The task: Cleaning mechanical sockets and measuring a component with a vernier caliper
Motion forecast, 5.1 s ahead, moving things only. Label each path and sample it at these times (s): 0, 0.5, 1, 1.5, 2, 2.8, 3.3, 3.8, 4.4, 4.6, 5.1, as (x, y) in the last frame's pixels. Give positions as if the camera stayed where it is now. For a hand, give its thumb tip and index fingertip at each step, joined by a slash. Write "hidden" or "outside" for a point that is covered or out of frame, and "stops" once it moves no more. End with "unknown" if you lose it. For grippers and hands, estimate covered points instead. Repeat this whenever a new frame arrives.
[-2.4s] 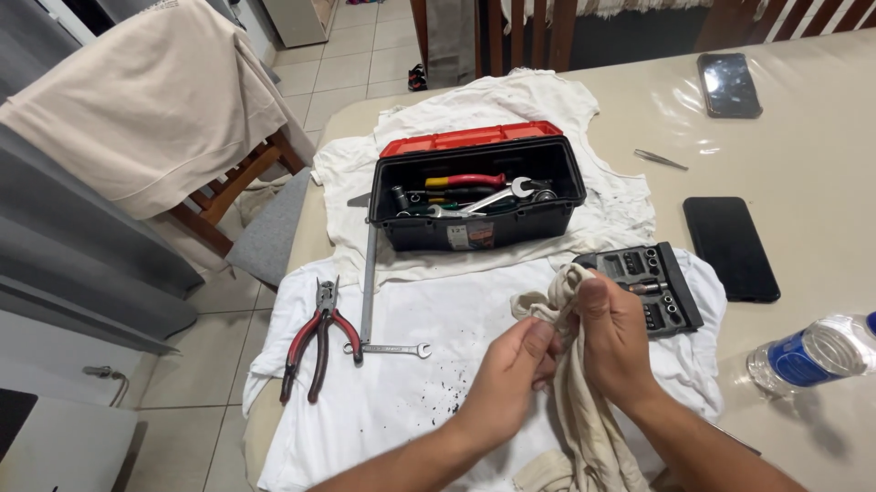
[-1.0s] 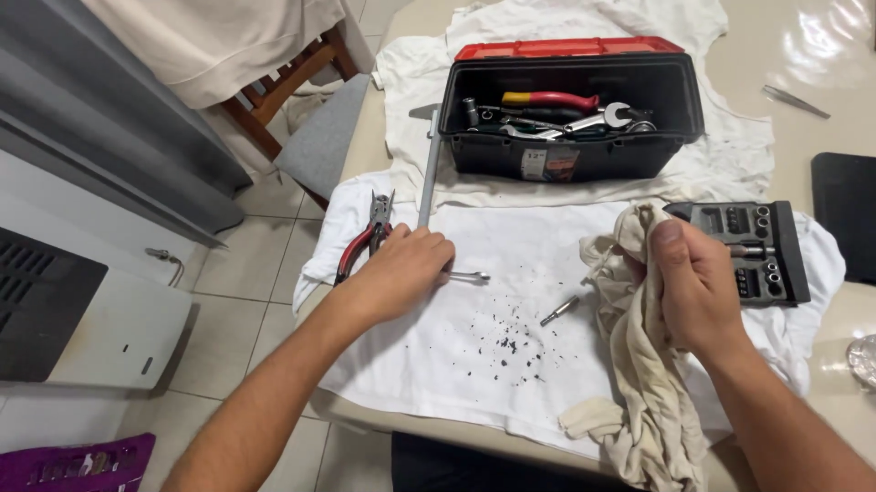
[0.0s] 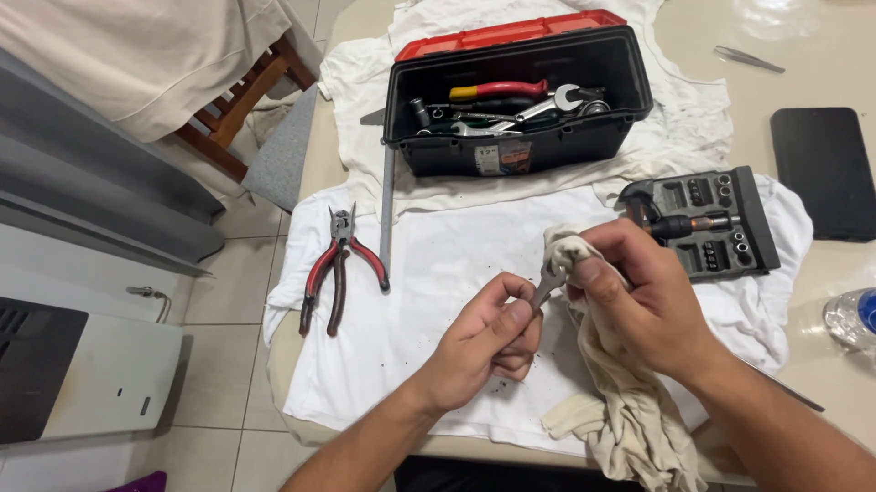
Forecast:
small silver combination wrench: (537, 298) (537, 307) (532, 312) (547, 322) (540, 325) (530, 313) (530, 315) (530, 315) (526, 317) (526, 314) (516, 297)
left hand: (524, 308)/(529, 316) (530, 314)/(534, 320) (526, 316)/(533, 336) (538, 328)/(552, 349) (529, 328)/(543, 352) (521, 325)/(521, 329) (521, 319)/(527, 334) (518, 317)/(533, 335) (516, 322)/(528, 339) (520, 322)/(522, 328) (506, 306)/(523, 313)
right hand: (583, 266)/(574, 261) (561, 302)/(572, 287) (561, 310)/(567, 306) (627, 273)/(600, 278) (585, 287)/(570, 268) (557, 312)/(554, 301) (550, 331)/(553, 317) (586, 278)/(595, 258) (557, 309)/(552, 299) (544, 324)/(543, 314) (621, 244)/(626, 224)

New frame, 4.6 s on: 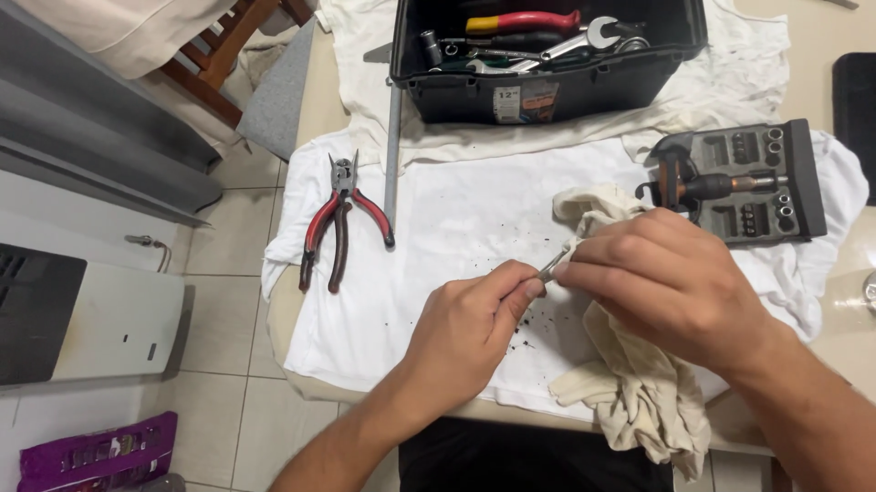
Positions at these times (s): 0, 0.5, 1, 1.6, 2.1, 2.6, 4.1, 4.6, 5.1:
stained beige cleaning rag: (637, 358) (634, 334) (634, 337) (633, 340) (714, 302) (727, 306) (630, 346) stops
small silver combination wrench: (541, 277) (531, 260) (489, 242) (553, 22) (571, 44) stops
long thin metal rod tool: hidden hidden hidden hidden hidden hidden (793, 326) (678, 169) (579, 32)
left hand: (534, 287)/(536, 293) (522, 270)/(539, 278) (471, 235)/(473, 235) (542, 52)/(549, 21) (580, 170)/(562, 175) (572, 226)/(558, 232) (689, 294)/(692, 288) (632, 119)/(687, 92) (498, 36)/(513, 37)
right hand: (562, 290)/(563, 280) (658, 204)/(665, 182) (611, 223)/(614, 208) (597, 229)/(598, 214) outside outside (842, 124)/(841, 115) outside outside

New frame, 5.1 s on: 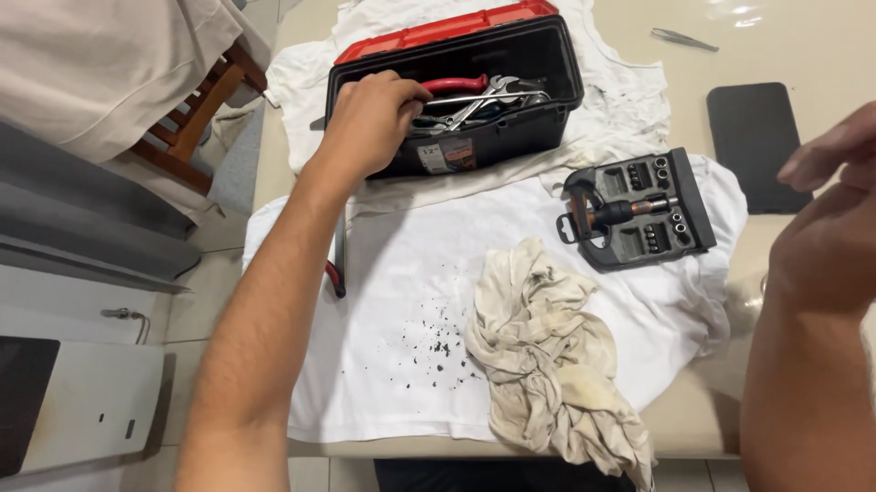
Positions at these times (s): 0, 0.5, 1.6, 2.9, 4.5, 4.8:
stained beige cleaning rag: (550, 358) (550, 358) (550, 358) (539, 357) (601, 324) (587, 316)
grey socket and driver set case: (637, 209) (637, 209) (606, 179) (563, 203) stops
steel vernier caliper: (339, 235) (339, 235) (339, 235) (339, 235) (339, 235) (300, 197)
left hand: (415, 102)/(430, 100) (401, 136)/(406, 112) (562, 175)/(548, 149) (499, 303)/(484, 287) (345, 219)/(337, 200) (350, 207)/(335, 196)
right hand: outside/(819, 151) (830, 104)/(820, 80) (676, 114)/(669, 111) (650, 134)/(652, 131) (686, 178)/(670, 156) (651, 230)/(629, 161)

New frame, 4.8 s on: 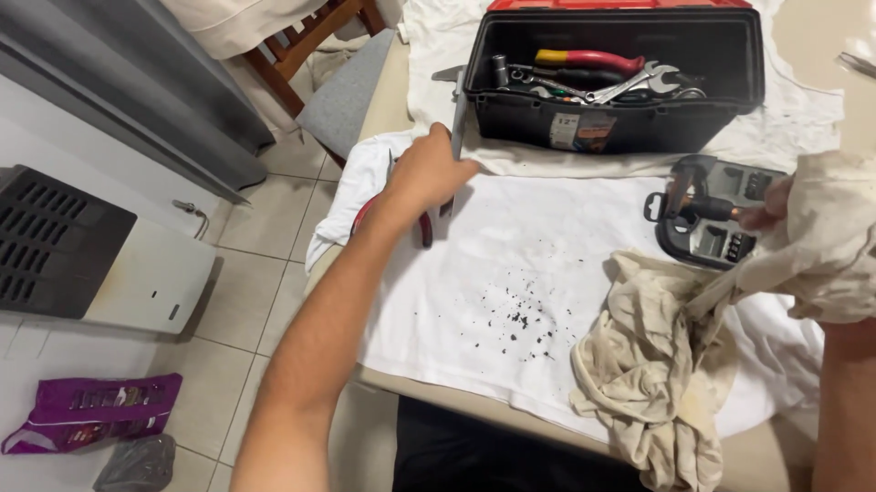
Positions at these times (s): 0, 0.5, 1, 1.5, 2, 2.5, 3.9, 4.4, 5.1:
stained beige cleaning rag: (684, 342) (689, 327) (649, 361) (666, 353) (632, 338) (610, 344) (593, 326) (630, 350) (634, 359)
steel vernier caliper: (456, 139) (408, 136) (607, 216) (667, 215) (624, 208) (553, 255) (610, 227) (584, 355) (504, 316)
left hand: (463, 166)/(447, 151) (428, 193)/(416, 168) (573, 319)/(574, 306) (609, 327)/(616, 314) (580, 340)/(584, 308) (545, 355)/(558, 344) (573, 360)/(575, 394) (564, 223)/(617, 227) (464, 147)/(512, 164)
right hand: (790, 273)/(782, 194) (837, 196)/(776, 183) (675, 234)/(623, 234) (653, 243)/(651, 236) (610, 229)/(604, 235) (622, 265)/(606, 251) (613, 235)/(578, 227) (568, 274)/(563, 304) (543, 313)/(524, 339)

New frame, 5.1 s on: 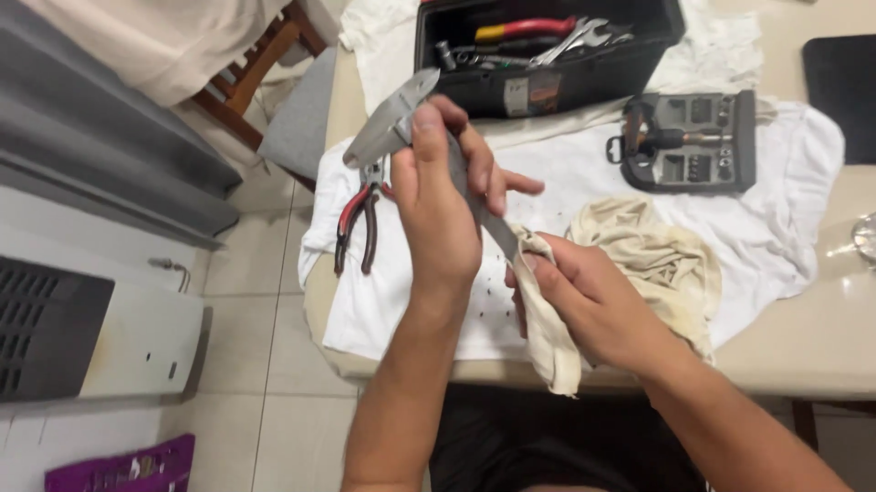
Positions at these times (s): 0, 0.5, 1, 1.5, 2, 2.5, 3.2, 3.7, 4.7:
stained beige cleaning rag: (616, 273) (620, 294) (624, 293) (639, 302) (661, 303) (662, 313) (614, 282) (610, 284) (618, 299)
steel vernier caliper: (479, 212) (464, 223) (472, 232) (545, 237) (544, 254) (516, 267) (498, 310) (491, 310) (501, 325)
left hand: (419, 108)/(467, 118) (353, 113)/(401, 122) (344, 172)/(391, 148) (405, 212)/(449, 175) (391, 221)/(416, 194) (368, 220)/(406, 191) (398, 247)/(471, 190) (410, 250)/(486, 208) (425, 255)/(485, 269)
right hand: (526, 254)/(516, 286) (578, 312)/(559, 332) (630, 310)/(624, 330) (728, 287)/(713, 258) (749, 302)/(703, 278) (718, 314)/(693, 340) (600, 322)/(593, 315) (529, 340)/(556, 342) (567, 370)/(564, 362)

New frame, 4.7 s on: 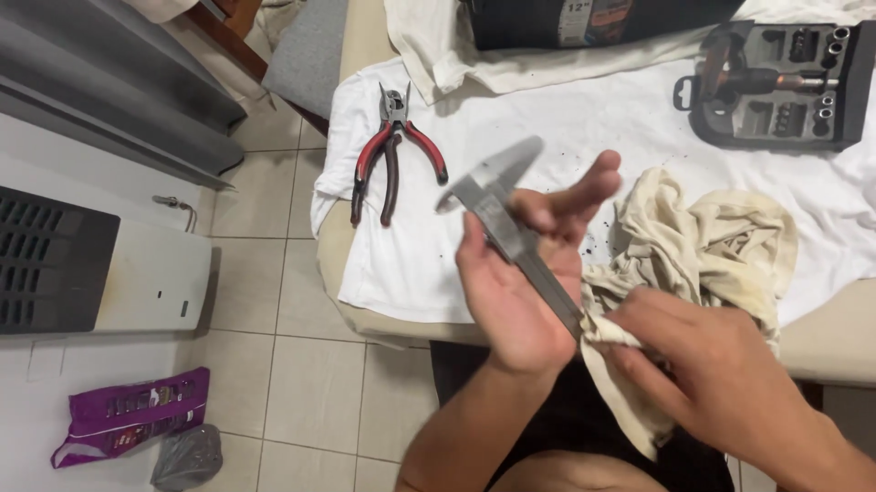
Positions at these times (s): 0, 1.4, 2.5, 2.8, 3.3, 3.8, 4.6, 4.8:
stained beige cleaning rag: (677, 273) (710, 270) (760, 194) stops
steel vernier caliper: (561, 303) (561, 312) (723, 243) (700, 235) (679, 235) (679, 240) stops
left hand: (470, 216)/(547, 237) (469, 231)/(526, 217) (540, 237)/(539, 255) (517, 240)/(518, 257) (493, 249)/(492, 268) (495, 257)/(495, 276) (497, 264)/(501, 293) (502, 265)/(506, 296)
right hand: (615, 350)/(612, 340) (736, 225)/(737, 176) (611, 256)/(650, 219) (621, 251)/(660, 221) (636, 266)/(666, 225) (643, 267)/(671, 225) (651, 269)/(671, 231) (648, 270)/(672, 235)

